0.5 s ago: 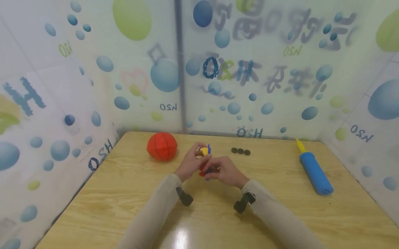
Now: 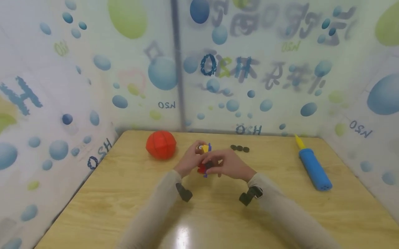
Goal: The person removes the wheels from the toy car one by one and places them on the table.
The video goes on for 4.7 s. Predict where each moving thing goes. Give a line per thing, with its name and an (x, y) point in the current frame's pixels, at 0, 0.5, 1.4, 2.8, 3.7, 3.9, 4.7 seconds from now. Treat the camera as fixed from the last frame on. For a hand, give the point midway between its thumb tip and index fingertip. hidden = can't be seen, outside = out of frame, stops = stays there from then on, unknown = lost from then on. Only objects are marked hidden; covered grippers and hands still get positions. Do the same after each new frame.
red, yellow and blue toy car: (205, 160) (204, 167) (201, 167) (203, 166) (204, 167) (204, 167) (211, 164)
black toy wheel: (209, 165) (231, 154) (248, 151) (253, 150) stops
left hand: (206, 150) (208, 159) (205, 160) (204, 164) (205, 165) (205, 165) (211, 164)
right hand: (201, 169) (226, 156) (243, 153) (249, 151) (248, 151) (247, 149) (213, 161)

